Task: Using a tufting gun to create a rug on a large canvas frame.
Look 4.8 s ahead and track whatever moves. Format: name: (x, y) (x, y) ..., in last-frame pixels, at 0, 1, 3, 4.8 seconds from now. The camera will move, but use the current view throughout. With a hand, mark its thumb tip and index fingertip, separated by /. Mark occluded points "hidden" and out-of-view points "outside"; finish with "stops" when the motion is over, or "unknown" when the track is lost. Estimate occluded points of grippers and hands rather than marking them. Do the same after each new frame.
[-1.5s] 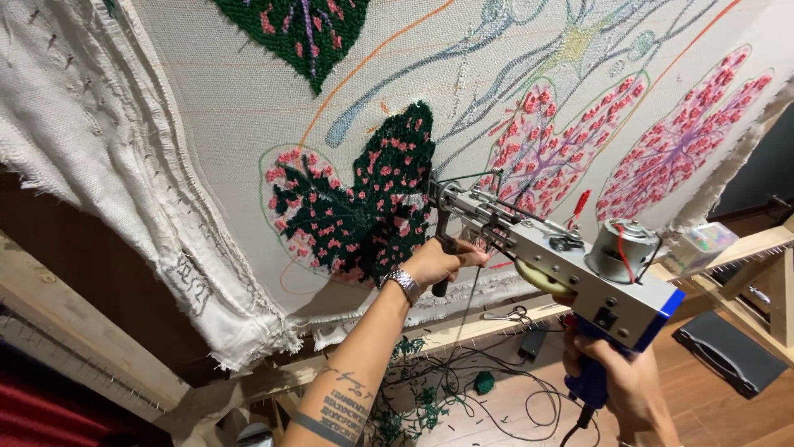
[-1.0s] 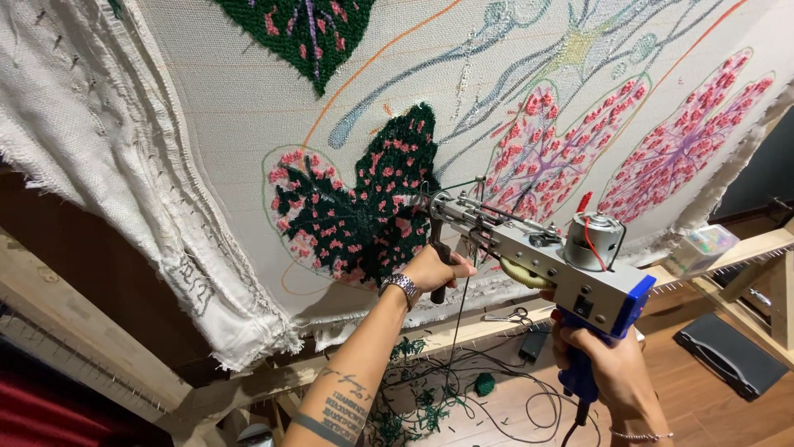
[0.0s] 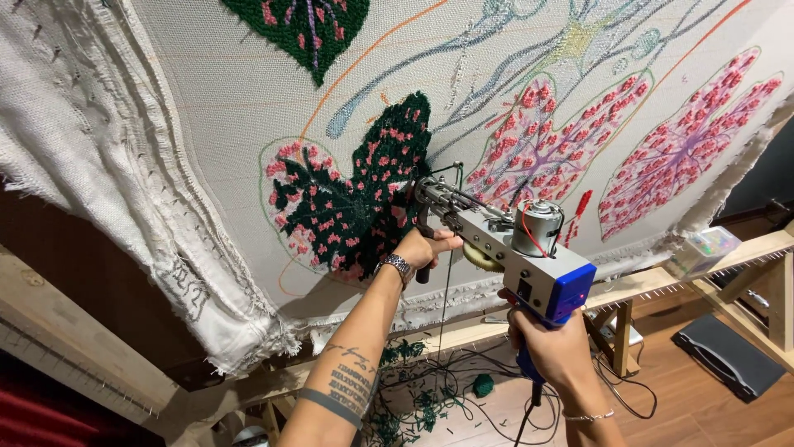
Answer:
silver and blue tufting gun: (515, 252) (574, 275) hidden hidden
left hand: (461, 243)/(450, 248) (490, 257)/(486, 260) unknown
right hand: (515, 312)/(515, 298) (587, 348)/(576, 321) (436, 166)/(452, 167) (430, 163)/(444, 162)

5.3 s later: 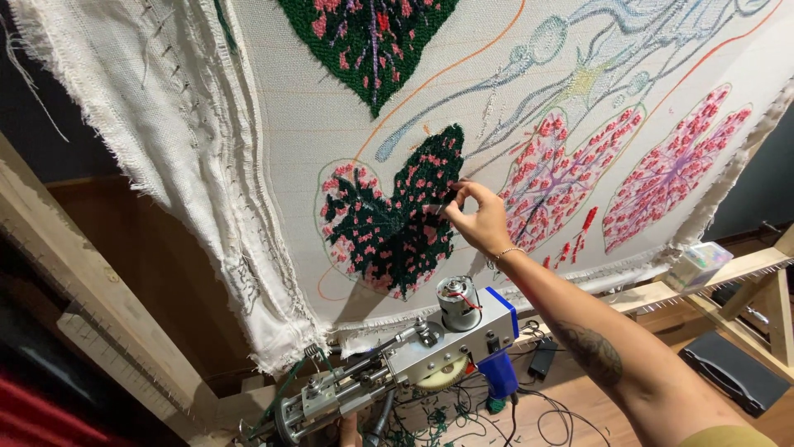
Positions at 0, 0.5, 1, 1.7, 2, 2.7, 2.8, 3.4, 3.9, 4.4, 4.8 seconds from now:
silver and blue tufting gun: hidden (434, 341) (496, 254) (568, 261) (580, 257) (574, 255) (572, 254) (526, 251) (512, 249) (514, 250) (523, 251)
right hand: (452, 201)/(459, 198) (474, 211)/(467, 213) (573, 289)/(521, 282) (605, 309)/(586, 307) (598, 307)/(592, 310) (578, 298)/(580, 301) (578, 299)/(579, 300) (520, 288)/(530, 279) (500, 288)/(506, 288) (499, 289)/(503, 289) (508, 293)/(510, 293)

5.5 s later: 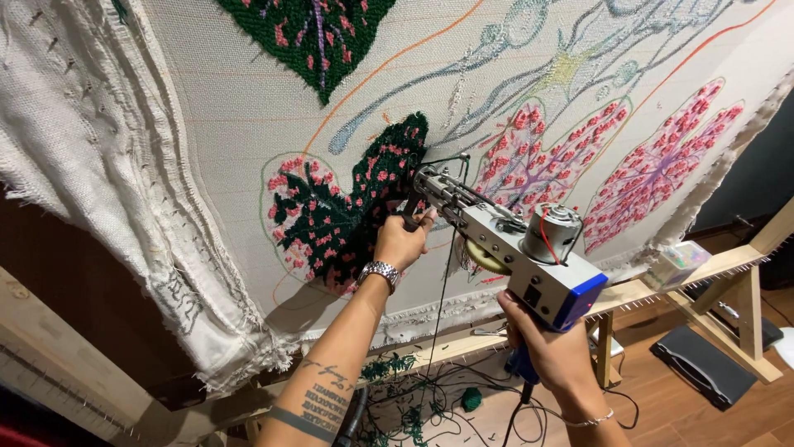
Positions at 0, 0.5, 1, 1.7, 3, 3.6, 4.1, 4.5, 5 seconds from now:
silver and blue tufting gun: (515, 251) (519, 253) (521, 248) (559, 257) (634, 311) (609, 322) (606, 324) (595, 344) (607, 371)
left hand: (439, 215)/(430, 228) (437, 215)/(431, 228) (436, 210)/(428, 226) (452, 231)/(465, 228) (466, 274)/(465, 224) (403, 200)/(423, 154) (412, 215)/(428, 160) (472, 332)/(471, 291) (475, 395)/(471, 368)
right hand: (503, 301)/(505, 304) (510, 301)/(510, 300) (510, 294)/(512, 296) (564, 306)/(559, 297) (638, 368)/(610, 341) (624, 392)/(609, 366) (619, 393)/(591, 369) (631, 414)/(580, 383) (653, 428)/(597, 419)

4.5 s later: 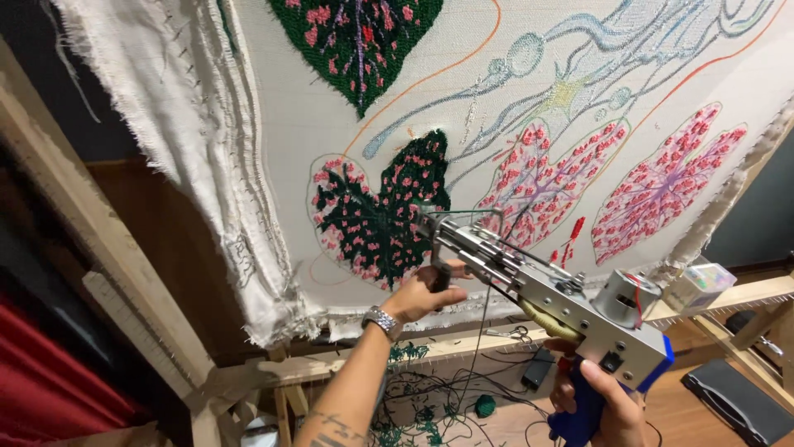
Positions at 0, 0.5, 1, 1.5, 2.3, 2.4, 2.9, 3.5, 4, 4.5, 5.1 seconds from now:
silver and blue tufting gun: (566, 310) (563, 319) (565, 300) (562, 277) (594, 284) (606, 286) (603, 276) (605, 282) (608, 284) stops
left hand: (466, 296)/(469, 267) (452, 319)/(455, 310) (456, 317)/(458, 292) (457, 310)/(453, 308) (478, 323)/(475, 319) (493, 328)/(490, 314) (483, 303)/(490, 304) (472, 298)/(490, 304) (478, 314)/(478, 317) (487, 303)/(486, 300) (472, 300)/(482, 301)
right hand: (587, 364)/(553, 345) (603, 374)/(562, 371) (621, 345)/(576, 349) (621, 321)/(571, 325) (662, 334)/(600, 334) (666, 334)/(607, 337) (671, 329)/(608, 336) (674, 333)/(606, 337) (679, 338)/(616, 343) (682, 344)/(596, 336) (679, 341)/(618, 351)

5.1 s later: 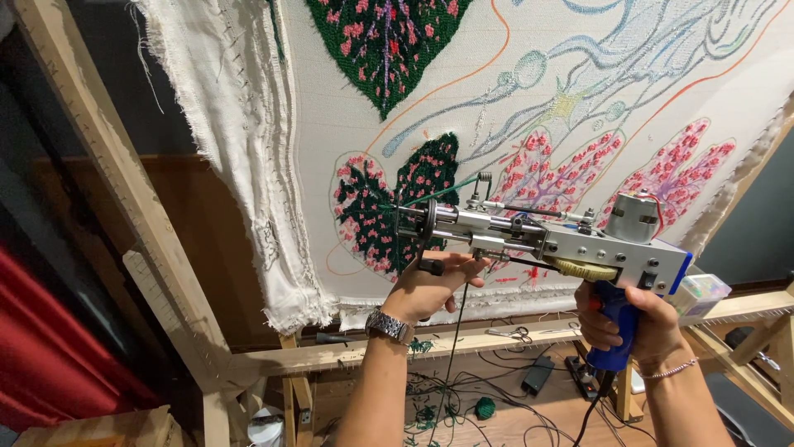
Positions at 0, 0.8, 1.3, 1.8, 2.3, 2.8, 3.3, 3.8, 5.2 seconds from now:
silver and blue tufting gun: (583, 250) (585, 250) (593, 249) (609, 256) (610, 257) (622, 255) (623, 254) (605, 259) (620, 265)
left hand: (468, 263)/(476, 266) (481, 264)/(486, 268) (483, 274)/(472, 250) (421, 196)/(427, 179) (415, 207)/(421, 198) (414, 212)/(423, 203) (426, 227)/(431, 227) (451, 205)/(456, 205) (436, 203)/(447, 202)
right hand: (638, 291)/(591, 308) (640, 291)/(586, 303) (654, 293)/(592, 298) (673, 301)/(606, 297) (673, 302)/(616, 303) (683, 302)/(614, 295) (678, 298)/(616, 290) (668, 297)/(614, 288) (677, 306)/(619, 295)

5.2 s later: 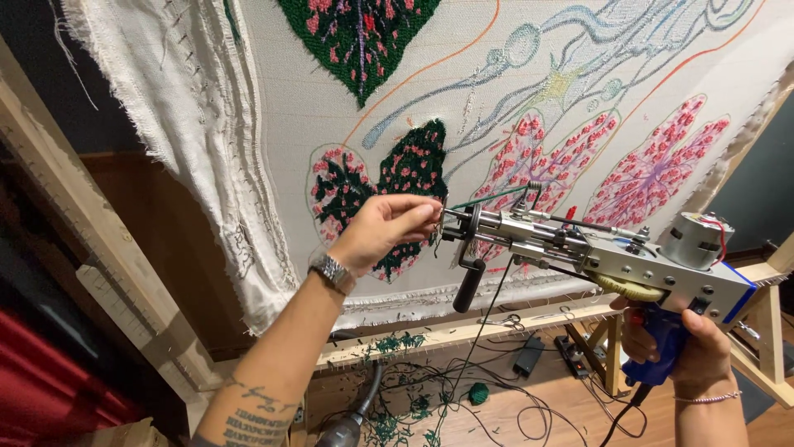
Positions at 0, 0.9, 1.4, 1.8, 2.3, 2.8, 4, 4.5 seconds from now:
silver and blue tufting gun: (628, 266) (617, 257) (610, 263) (594, 261) (532, 255) (519, 257) (497, 255) (473, 258)
left hand: (426, 208)/(439, 205) (421, 209)/(431, 204) (417, 231)/(428, 232) (442, 281)/(430, 259) (469, 260)/(462, 263) (463, 259)/(453, 266) (450, 253)/(439, 259) (433, 250)/(429, 247)
right hand: (693, 314)/(626, 297) (685, 309)/(618, 292) (674, 312)/(619, 307) (651, 308)/(601, 300) (550, 295)/(539, 296) (527, 295)/(519, 291) (497, 285)/(502, 291) (469, 301)/(472, 295)

